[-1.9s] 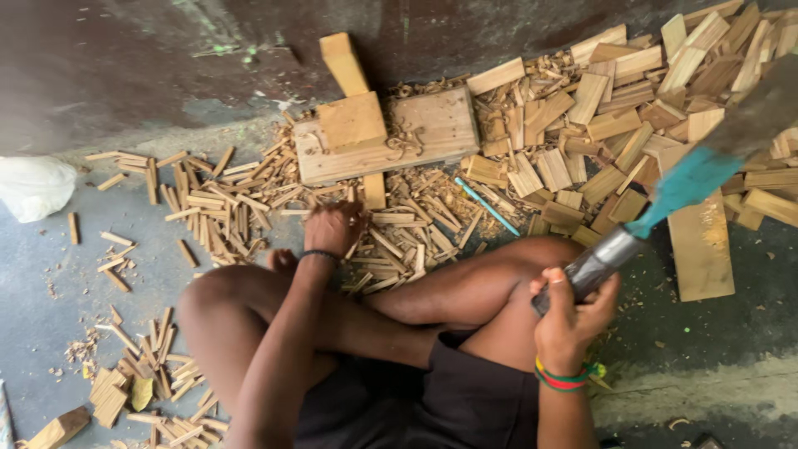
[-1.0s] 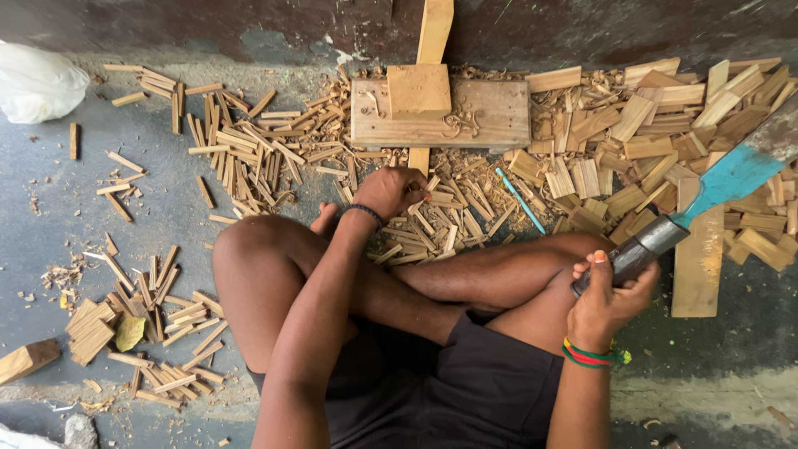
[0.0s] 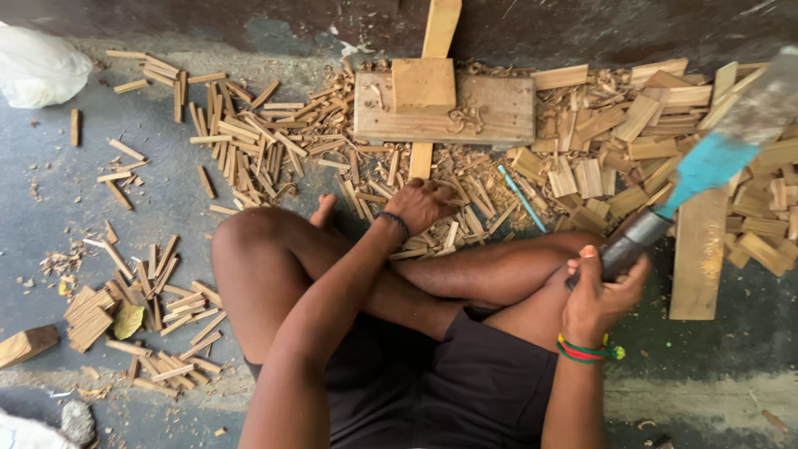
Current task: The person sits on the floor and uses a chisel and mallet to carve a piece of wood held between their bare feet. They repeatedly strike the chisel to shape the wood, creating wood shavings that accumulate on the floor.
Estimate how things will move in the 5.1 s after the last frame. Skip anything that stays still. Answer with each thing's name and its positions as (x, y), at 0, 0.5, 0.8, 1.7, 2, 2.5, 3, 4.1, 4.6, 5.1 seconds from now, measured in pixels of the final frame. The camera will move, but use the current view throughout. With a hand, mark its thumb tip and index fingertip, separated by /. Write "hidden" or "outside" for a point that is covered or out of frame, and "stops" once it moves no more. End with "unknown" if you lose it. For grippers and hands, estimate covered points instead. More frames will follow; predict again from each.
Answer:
wide chisel with blue blade: (686, 187) (684, 177) (685, 174) (650, 168) (685, 176) (529, 197) (509, 195) (502, 195) (476, 200) (459, 203)
thin wooden stick: hidden hidden (431, 135) (427, 95) (426, 82) (426, 82) (427, 82) (433, 78) (423, 83) (423, 83)
left hand: (433, 209)/(459, 207) (434, 204)/(436, 199) (426, 156)/(413, 152) (442, 65)/(414, 75) (399, 101)/(381, 87) (418, 119)/(397, 111) (425, 130)/(430, 91) (440, 126)/(440, 78) (505, 175)/(507, 130) (499, 183)/(483, 182)
right hand: (589, 248)/(621, 242) (582, 253)/(617, 245) (585, 255)/(621, 245) (577, 253)/(607, 243) (598, 256)/(616, 251) (491, 264)/(502, 258) (482, 261)/(490, 254) (478, 258)/(486, 252) (469, 250)/(492, 223) (454, 248)/(476, 217)

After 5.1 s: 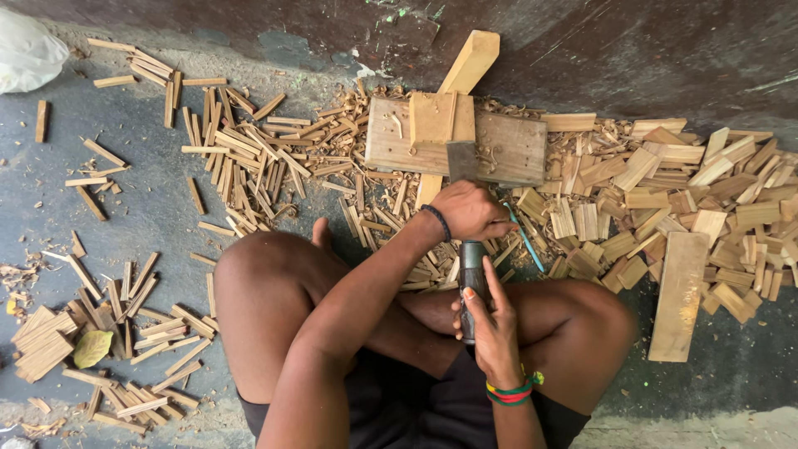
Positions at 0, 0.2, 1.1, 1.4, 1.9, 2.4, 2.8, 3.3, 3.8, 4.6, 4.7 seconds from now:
wide chisel with blue blade: (470, 244) (469, 245) (469, 242) (469, 240) (462, 212) (448, 196) (478, 169) (485, 199) (486, 218) (469, 210) (469, 210)
square wooden block: (441, 118) (441, 118) (441, 118) (441, 118) (441, 118) (441, 118) (441, 118) (441, 118) (446, 141) (443, 124) (444, 125)
left hand: (513, 230)/(493, 224) (512, 227)/(493, 223) (511, 225)/(488, 223) (512, 224)/(488, 221) (504, 194)/(484, 200) (493, 168)/(478, 164) (434, 157)/(428, 146) (441, 169)/(436, 155) (436, 174)/(433, 140) (440, 158)/(446, 117) (440, 158)/(448, 119)
right hand: (466, 292)/(484, 258) (468, 293)/(484, 260) (467, 291)/(483, 259) (467, 291)/(483, 260) (452, 262)/(474, 232) (439, 239)/(458, 207) (461, 217)/(468, 209) (472, 216)/(461, 216) (463, 269)/(460, 264) (441, 264)/(445, 261) (441, 264)/(446, 261)

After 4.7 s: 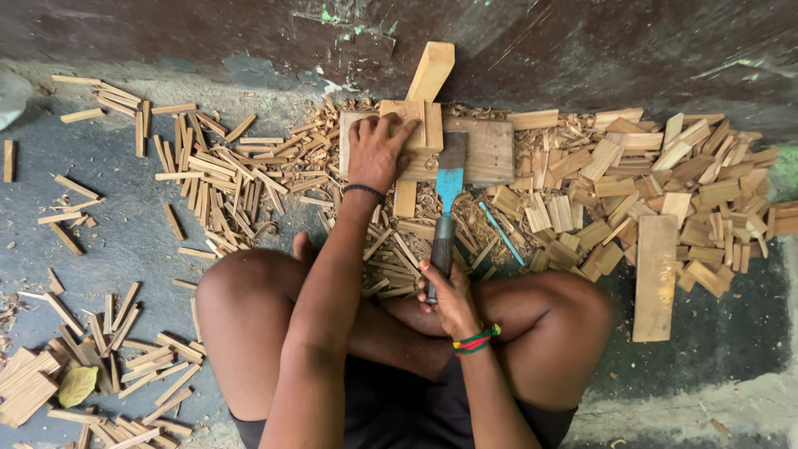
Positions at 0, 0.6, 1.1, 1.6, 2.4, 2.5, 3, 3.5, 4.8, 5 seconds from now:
wide chisel with blue blade: (446, 208) (456, 214) (459, 214) (476, 228) (434, 242) (433, 241) (434, 242) (449, 233) (462, 241) (463, 242)
left hand: (412, 159)/(416, 120) (418, 156)/(413, 117) (416, 153)/(409, 127) (464, 165)/(443, 118) (477, 217)/(460, 214) (477, 217)/(461, 213) (478, 221)/(460, 217) (463, 188)/(450, 171) (443, 164)/(433, 127) (442, 165)/(427, 115)
right hand: (423, 265)/(428, 261) (444, 268)/(446, 267) (452, 267)/(452, 267) (479, 280)/(467, 283) (449, 289)/(435, 295) (446, 290)/(434, 295) (446, 290)/(434, 297) (457, 292)/(445, 298) (463, 293)/(453, 297) (462, 292)/(452, 297)

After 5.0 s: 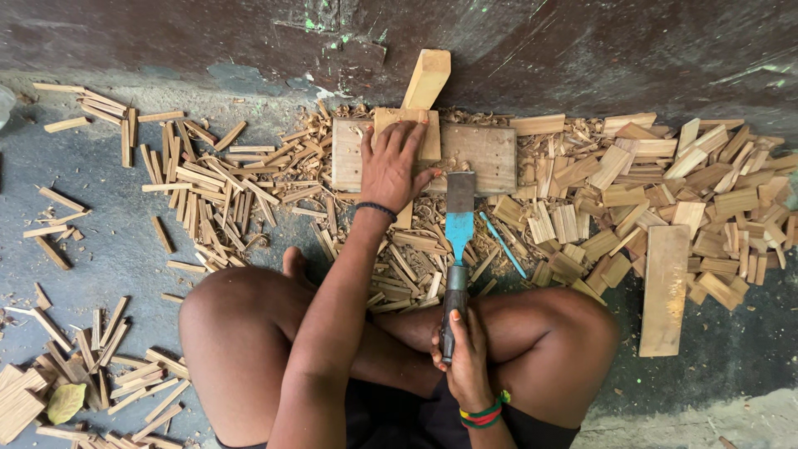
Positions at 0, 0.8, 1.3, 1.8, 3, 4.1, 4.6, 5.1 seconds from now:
thin wooden stick: (423, 122) (413, 125) (410, 128) (416, 127) (417, 123) (413, 125) (436, 225) hidden
left hand: (437, 174)/(421, 121) (422, 164)/(410, 122) (414, 162)/(405, 131) (418, 156)/(407, 138) (427, 161)/(414, 130) (432, 166)/(419, 142) (399, 152)/(373, 174) (392, 238)/(392, 224)

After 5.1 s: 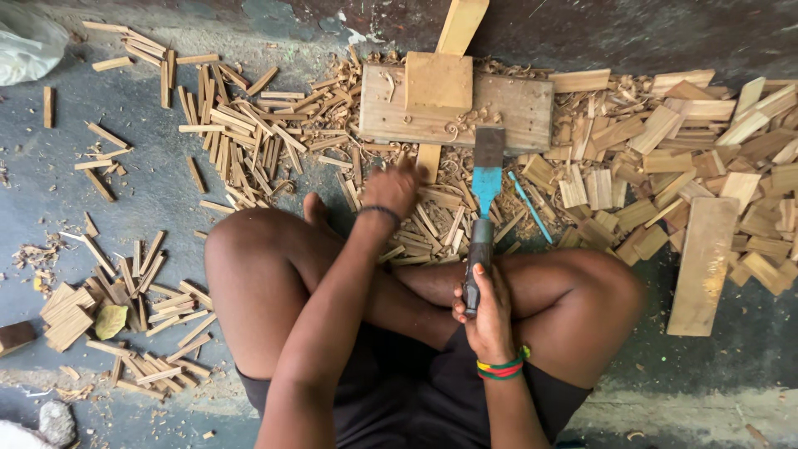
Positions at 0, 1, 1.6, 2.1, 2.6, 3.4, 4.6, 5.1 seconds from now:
wide chisel with blue blade: (485, 212) (487, 213) (490, 212) (488, 206) (481, 204) (482, 204) (482, 209) (503, 210)
left hand: (418, 194)/(419, 180) (416, 187)/(407, 181) (432, 222)/(428, 228) (440, 140)/(440, 134) (432, 92)/(448, 85) (447, 114)/(452, 88) (448, 117)/(451, 66) (475, 131)/(461, 50)

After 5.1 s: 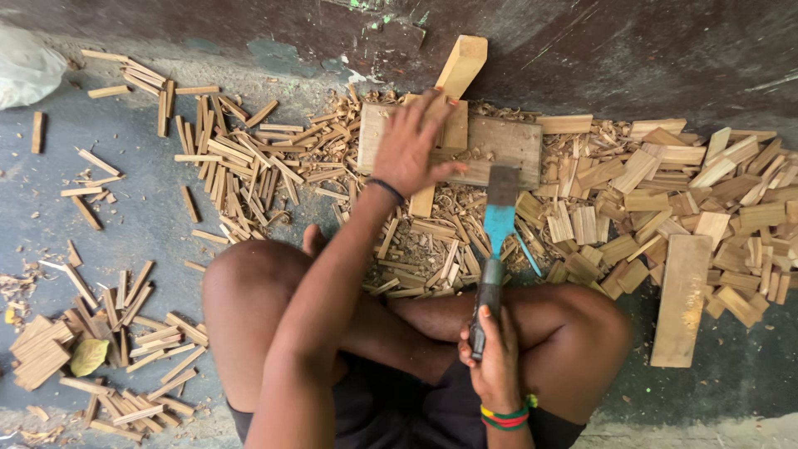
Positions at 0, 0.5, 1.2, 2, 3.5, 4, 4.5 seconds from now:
wide chisel with blue blade: (495, 249) (454, 262) (454, 254) (454, 253) (450, 199) (463, 237) (448, 210)
left hand: (468, 175)/(456, 101) (506, 250)/(484, 236) (507, 238)/(483, 233) (505, 236)/(482, 233) (501, 170)/(481, 168) (516, 215)/(490, 213) (494, 180)/(474, 188)
right hand: (488, 308)/(481, 311) (472, 306)/(450, 313) (474, 302)/(445, 295) (474, 302)/(445, 295) (461, 242)/(442, 253) (481, 283)/(450, 282) (462, 257)/(436, 263)

